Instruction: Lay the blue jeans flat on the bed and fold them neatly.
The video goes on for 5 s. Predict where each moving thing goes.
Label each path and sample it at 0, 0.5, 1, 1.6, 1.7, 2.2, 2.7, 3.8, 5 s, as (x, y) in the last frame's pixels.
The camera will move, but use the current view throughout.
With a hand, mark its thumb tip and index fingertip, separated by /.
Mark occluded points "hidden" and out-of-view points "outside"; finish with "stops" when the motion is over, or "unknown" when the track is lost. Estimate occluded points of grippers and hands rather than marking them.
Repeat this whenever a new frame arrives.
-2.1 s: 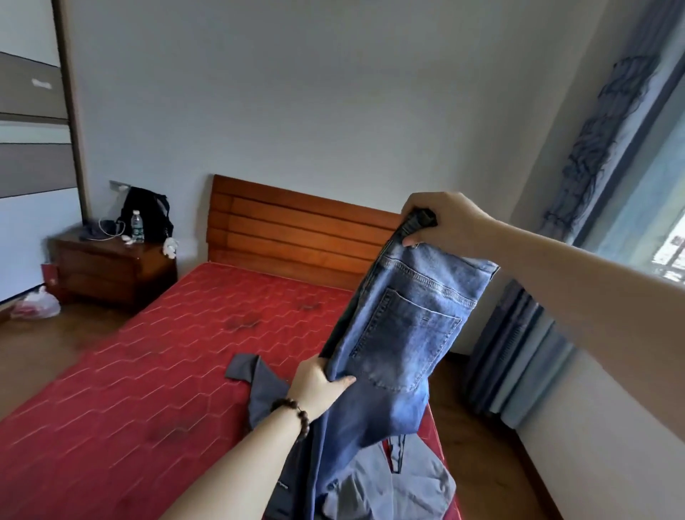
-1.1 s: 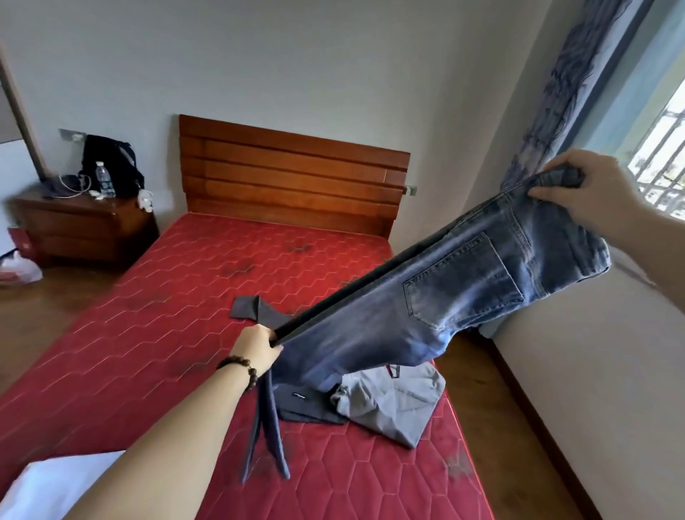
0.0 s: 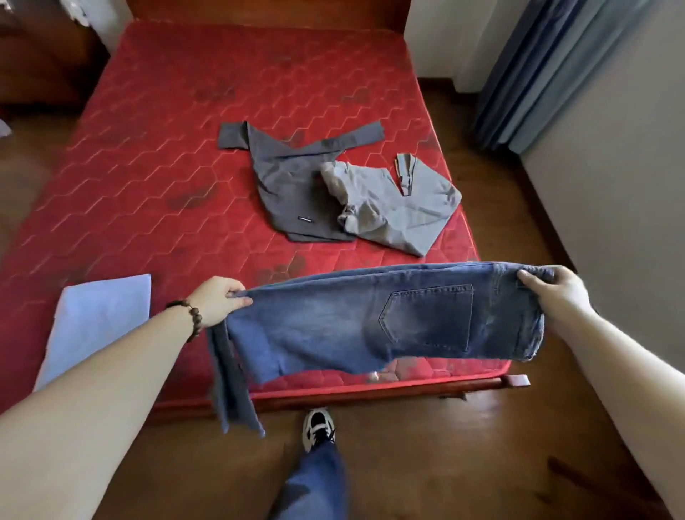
blue jeans: (348, 319) (355, 312) (351, 310) (349, 302) (345, 303) (363, 306) (364, 302) (307, 304) (283, 290)
left hand: (250, 301)/(243, 307) (285, 281)/(268, 285) (300, 276)/(295, 282) (393, 296)/(386, 278) (385, 295)/(379, 277) (355, 303)/(337, 286) (314, 333)/(317, 308) (240, 349)/(234, 352) (174, 280)/(177, 277)
right hand: (516, 274)/(525, 275) (491, 275)/(499, 281) (459, 276)/(469, 283) (400, 293)/(401, 277) (414, 293)/(415, 276) (414, 299)/(426, 284) (332, 323)/(325, 298) (274, 286)/(263, 286) (215, 295)/(220, 277)

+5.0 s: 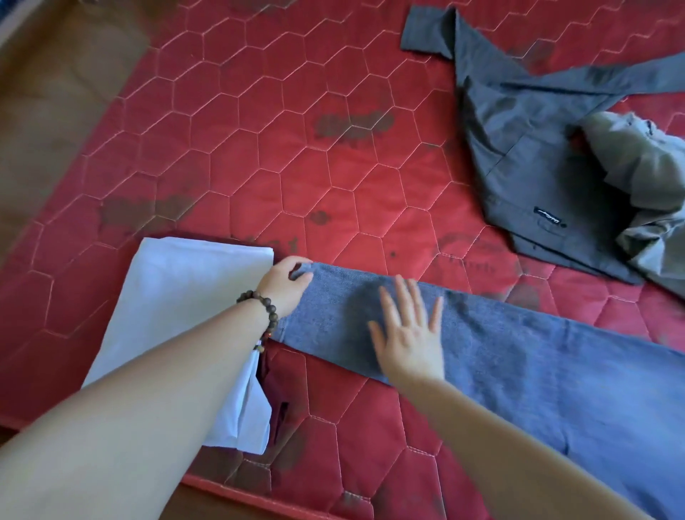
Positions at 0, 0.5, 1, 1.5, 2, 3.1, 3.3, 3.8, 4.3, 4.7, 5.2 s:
blue jeans: (524, 370) (549, 379) (584, 385) (505, 359) (653, 409) outside outside (682, 441) (684, 441) outside outside
left hand: (309, 271)/(313, 265) (284, 242)/(285, 251) (279, 221)/(277, 231) (284, 226)/(278, 243) (367, 264)/(378, 221) (635, 457)/(623, 411) outside/(634, 420) (674, 432)/(664, 381) (586, 389)/(561, 346) (579, 393)/(555, 349) (561, 393)/(544, 352)
right hand: (373, 323)/(385, 289) (450, 351)/(467, 319) (484, 339)/(498, 309) (322, 286)/(347, 263) (403, 255)/(399, 253) outside outside outside outside (617, 405)/(613, 366) (552, 318)/(545, 288)

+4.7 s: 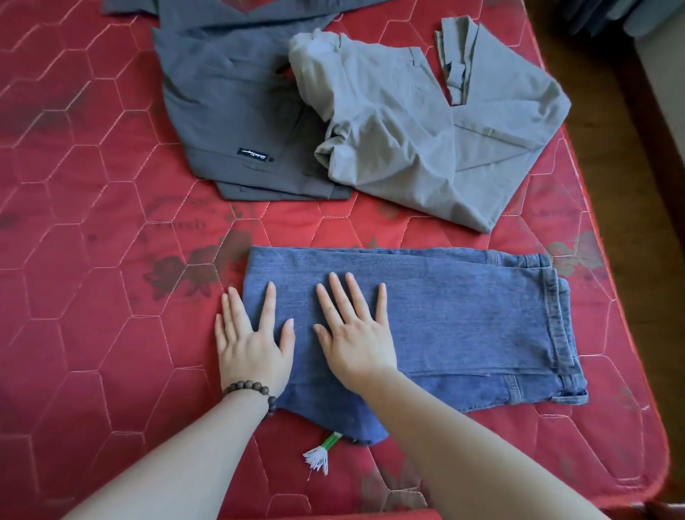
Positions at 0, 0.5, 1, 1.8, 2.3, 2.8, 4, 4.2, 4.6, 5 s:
blue jeans: (412, 332) (405, 309) (407, 319) (398, 332) (418, 339) (406, 333) (413, 342) (414, 343) (401, 336) (399, 334)
left hand: (287, 321)/(265, 286) (280, 327)/(267, 292) (281, 328)/(267, 296) (389, 347)/(383, 304) (416, 370)/(410, 323) (397, 276)/(396, 252) (414, 307)/(409, 266) (427, 313)/(419, 272) (376, 310)/(365, 269) (383, 331)/(363, 282)
right hand: (318, 321)/(324, 284) (263, 256)/(258, 227) (277, 284)/(254, 259) (546, 321)/(560, 309) (557, 312)/(568, 339) (545, 308)/(555, 315) (516, 296)/(516, 261) (433, 309)/(431, 275) (467, 301)/(491, 271) (449, 332)/(452, 288)

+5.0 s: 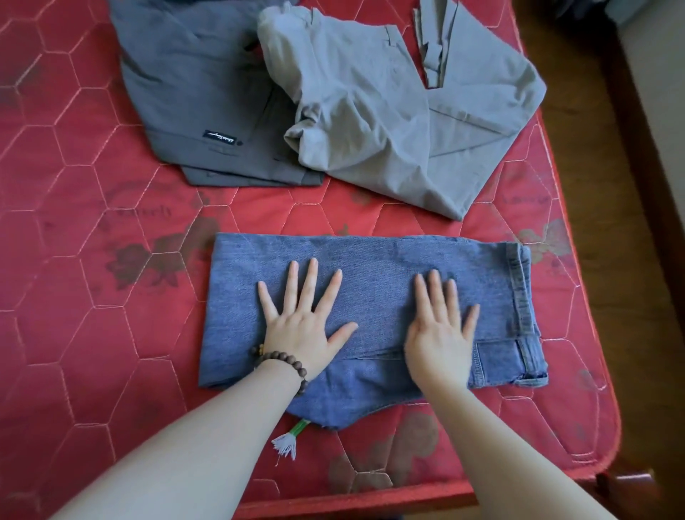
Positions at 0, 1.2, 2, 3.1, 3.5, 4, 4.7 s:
blue jeans: (369, 322) (360, 302) (397, 312) (432, 325) (441, 326) (439, 324) (209, 315)
left hand: (352, 319)/(334, 270) (389, 350)/(395, 318) (243, 329)/(235, 296) (432, 315)/(431, 263) (450, 314)/(445, 267) (424, 298)/(412, 258) (81, 299)/(53, 256)
right hand: (419, 319)/(423, 275) (412, 346)/(408, 309) (299, 314)/(303, 280) (519, 281)/(513, 291) (537, 287)/(541, 296) (519, 289)/(523, 307) (207, 272)/(225, 291)

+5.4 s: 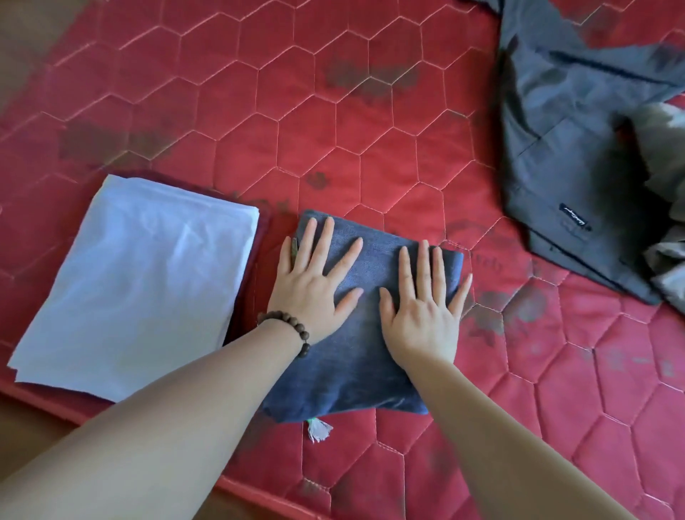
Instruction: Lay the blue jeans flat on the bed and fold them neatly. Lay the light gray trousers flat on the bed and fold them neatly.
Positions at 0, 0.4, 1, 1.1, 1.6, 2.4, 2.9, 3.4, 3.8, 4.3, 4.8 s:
blue jeans: (362, 327) (365, 329) (313, 284) stops
light gray trousers: (669, 193) (669, 193) (669, 193) (669, 193) outside outside outside outside outside hidden hidden
left hand: (356, 286)/(352, 237) (361, 288)/(358, 239) (595, 289)/(585, 209) (606, 292)/(611, 208) (607, 296)/(586, 209) (610, 288)/(569, 250) (598, 404)/(602, 403) (598, 472)/(632, 463) outside unknown
right hand: (386, 288)/(408, 249) (390, 295)/(407, 252) (665, 266)/outside outside (650, 249)/(683, 234) (652, 421)/(656, 387) (666, 439)/outside outside outside unknown

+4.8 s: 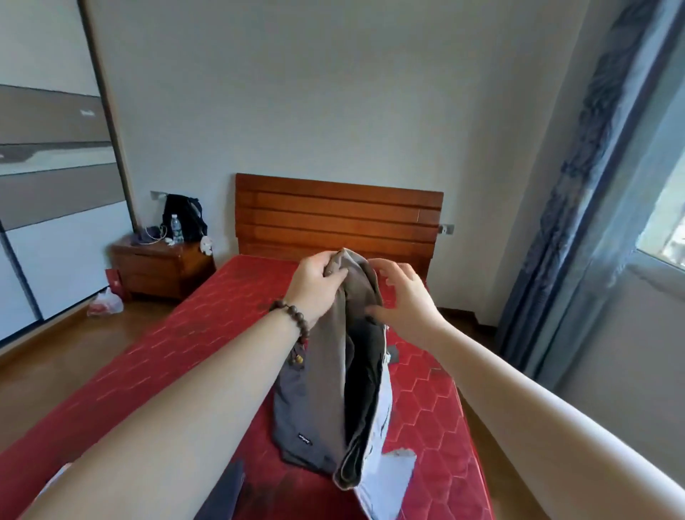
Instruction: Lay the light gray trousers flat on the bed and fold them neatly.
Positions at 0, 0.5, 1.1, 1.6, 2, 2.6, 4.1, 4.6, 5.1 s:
light gray trousers: (359, 397) (320, 314) (313, 304) (335, 299) (339, 292) (360, 311) (344, 237) (338, 268) (331, 267)
left hand: (344, 268)/(353, 261) (293, 140)/(299, 138) (204, 147)/(208, 153) (268, 185)/(258, 152) (251, 149)/(246, 138) (266, 185)/(276, 204) (308, 176)/(303, 168) (360, 188)/(343, 181) (311, 254)/(305, 260)
right hand: (367, 310)/(368, 265) (428, 319)/(426, 323) (452, 204)/(440, 195) (476, 187)/(472, 178) (487, 164)/(483, 156) (467, 182)/(461, 194) (382, 142)/(390, 120) (358, 162)/(358, 154) (333, 143)/(320, 134)

